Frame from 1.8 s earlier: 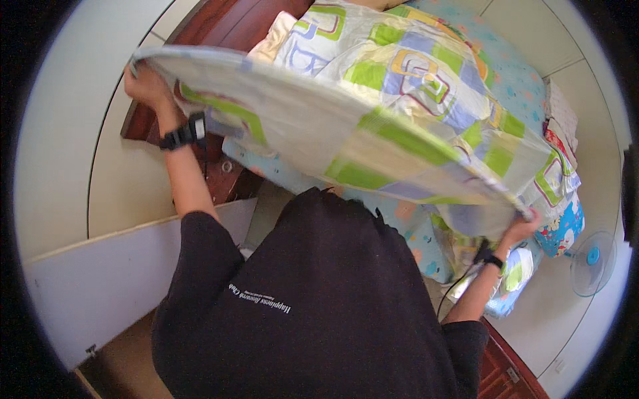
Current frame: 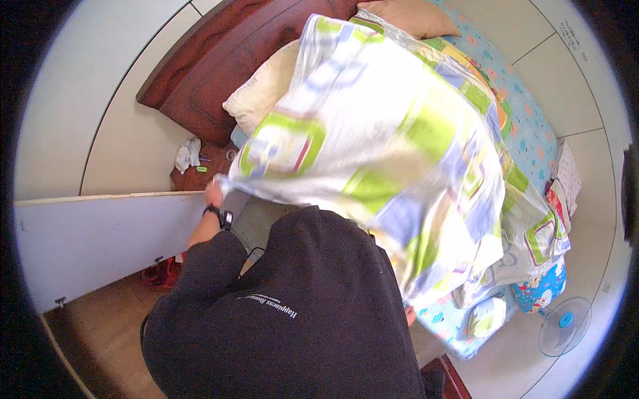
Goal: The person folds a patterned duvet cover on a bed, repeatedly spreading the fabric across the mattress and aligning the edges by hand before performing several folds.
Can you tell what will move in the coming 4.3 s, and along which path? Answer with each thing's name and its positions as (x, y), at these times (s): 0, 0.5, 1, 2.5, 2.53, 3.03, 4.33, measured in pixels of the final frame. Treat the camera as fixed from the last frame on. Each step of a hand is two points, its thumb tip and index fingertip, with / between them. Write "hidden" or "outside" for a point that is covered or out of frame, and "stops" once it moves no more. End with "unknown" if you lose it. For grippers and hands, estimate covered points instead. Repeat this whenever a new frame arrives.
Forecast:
patterned duvet cover: (389, 150) (415, 169) (451, 191) (468, 228) (470, 231) (433, 193) (387, 169)
left hand: (223, 176)/(221, 183) (201, 96)/(203, 93) (379, 170)/(398, 146) (351, 169)/(363, 171) (354, 179)/(364, 180) (376, 234)/(370, 229) (259, 152)/(256, 151)
right hand: (410, 303)/(409, 303) (450, 278)/(452, 284) (417, 189)/(424, 190) outside outside (466, 351)/(469, 354) (486, 347)/(488, 343)

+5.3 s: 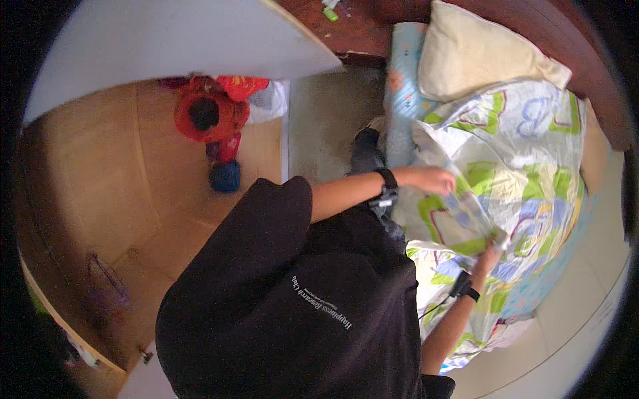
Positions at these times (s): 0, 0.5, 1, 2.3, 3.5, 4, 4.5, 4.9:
patterned duvet cover: (494, 209) (503, 195) (493, 176) (498, 178) (510, 216) (493, 215) (504, 226) (510, 232)
small clear glass: hidden hidden hidden (361, 57) (350, 28) stops
left hand: (446, 198)/(452, 192) (327, 165)/(326, 166) (356, 105)/(355, 95) (363, 67)/(356, 56) (463, 131)/(458, 136) (406, 149)/(420, 168) (437, 99)/(440, 101) (381, 49)/(387, 50)
right hand: (488, 236)/(492, 234) (486, 171)/(486, 175) (424, 155)/(432, 144) (417, 157)/(427, 151) (406, 186)/(406, 186) (381, 264)/(390, 255) (385, 318)/(396, 316) (435, 291)/(444, 285)

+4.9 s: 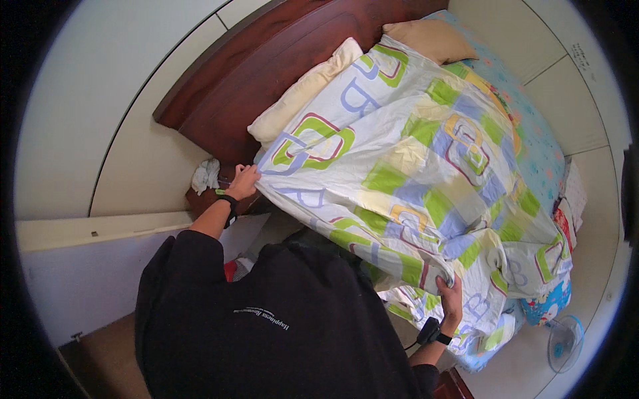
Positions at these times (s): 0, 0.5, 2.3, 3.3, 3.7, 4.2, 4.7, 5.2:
patterned duvet cover: (424, 185) (420, 184) (456, 176) (476, 191) (476, 191) (476, 191) (465, 159) (481, 139)
left hand: (254, 184)/(257, 181) (304, 219)/(325, 189) (227, 121)/(236, 122) (422, 193)/(425, 191) (331, 151)/(334, 148) (336, 172)/(337, 155) (381, 198)/(384, 198) (376, 193)/(381, 184)
right hand: (438, 279)/(442, 267) (421, 244)/(422, 231) (391, 224)/(398, 216) (215, 196)/(218, 186) (497, 191)/(498, 171) (391, 249)/(403, 245) (367, 236)/(380, 229) (389, 232)/(388, 231)

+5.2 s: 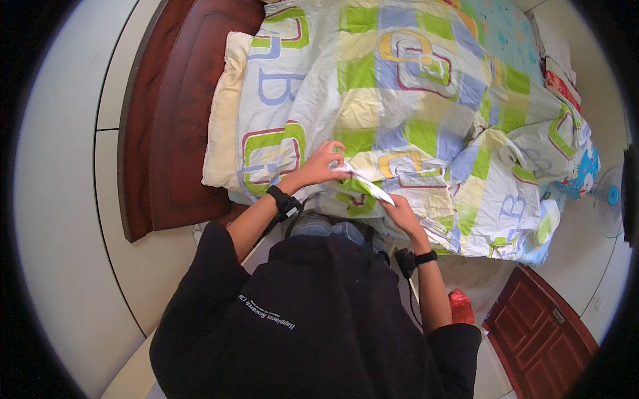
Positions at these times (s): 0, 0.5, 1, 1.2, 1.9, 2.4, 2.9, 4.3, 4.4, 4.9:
patterned duvet cover: (404, 125) (397, 149) (398, 156) (387, 151) (396, 126) (382, 113) (376, 95) (386, 109) (394, 106) (408, 117)
left hand: (346, 174)/(346, 161) (344, 186)/(345, 179) (284, 171)/(284, 163) (239, 158)/(231, 157) (203, 162)/(218, 151) (219, 140)/(224, 138) (251, 101)/(232, 101) (189, 144)/(191, 145) (207, 151)/(209, 151) (207, 153)/(207, 145)
right hand: (382, 203)/(381, 201) (389, 234)/(393, 228) (428, 247)/(437, 239) (445, 250)/(449, 246) (454, 228)/(455, 231) (481, 169)/(486, 178) (495, 85)/(502, 79) (411, 218)/(409, 219) (409, 225)/(408, 226) (400, 256)/(399, 255)

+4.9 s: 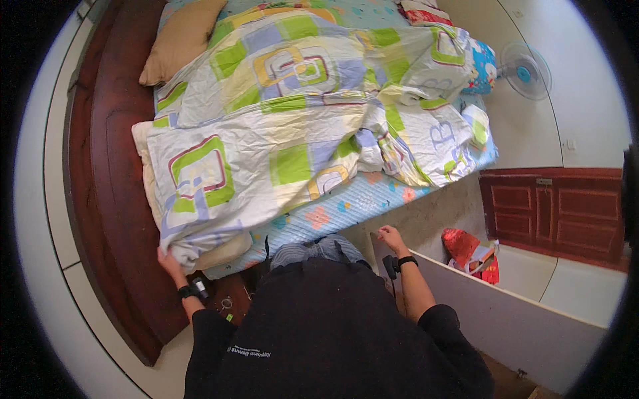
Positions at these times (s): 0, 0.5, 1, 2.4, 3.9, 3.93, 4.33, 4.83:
patterned duvet cover: (315, 120) (317, 121) (330, 116) (358, 104) (378, 94) (378, 93) (369, 98) (384, 92)
cream wardrobe door: (499, 319) (498, 319) (437, 259) hidden hidden hidden (581, 231) (581, 231)
left hand: (170, 248)/(166, 241) (151, 259)/(136, 259) (290, 221)/(284, 218) (364, 173)/(352, 184) (421, 158)/(413, 155) (420, 163)/(412, 160) (435, 195)/(428, 202) (437, 184)/(429, 193)
right hand: (379, 231)/(378, 232) (430, 256)/(434, 247) (413, 239)/(413, 237) (443, 177)/(434, 182) (467, 116)/(462, 116) (466, 108)/(461, 108) (454, 47)/(445, 47) (489, 32)/(486, 28)

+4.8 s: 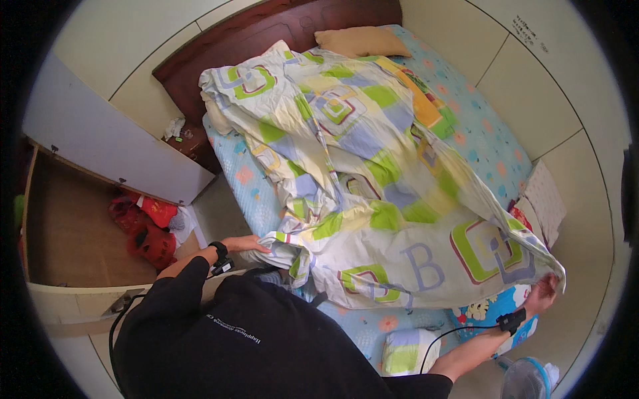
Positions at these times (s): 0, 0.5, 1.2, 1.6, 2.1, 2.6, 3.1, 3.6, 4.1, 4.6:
patterned duvet cover: (369, 190) (371, 201) (375, 202) (366, 194) (368, 205) (366, 213) (360, 231) (362, 222) (365, 219) (365, 206)
left hand: (269, 253)/(266, 255) (289, 287)/(289, 282) (312, 298)/(313, 295) (297, 294)/(295, 289) (325, 310)/(330, 309) (319, 337)/(321, 338) (314, 335)/(319, 330) (335, 330)/(340, 325) (332, 278)/(343, 278) (336, 242)/(342, 241)
right hand: (545, 284)/(547, 275) (590, 274)/(592, 262) (401, 298)/(404, 302) (476, 271)/(474, 273) (428, 322)/(434, 314) (355, 322)/(353, 316) (434, 393)/(440, 388) (334, 333)/(343, 321) (361, 344)/(365, 336) (359, 348)/(368, 341)

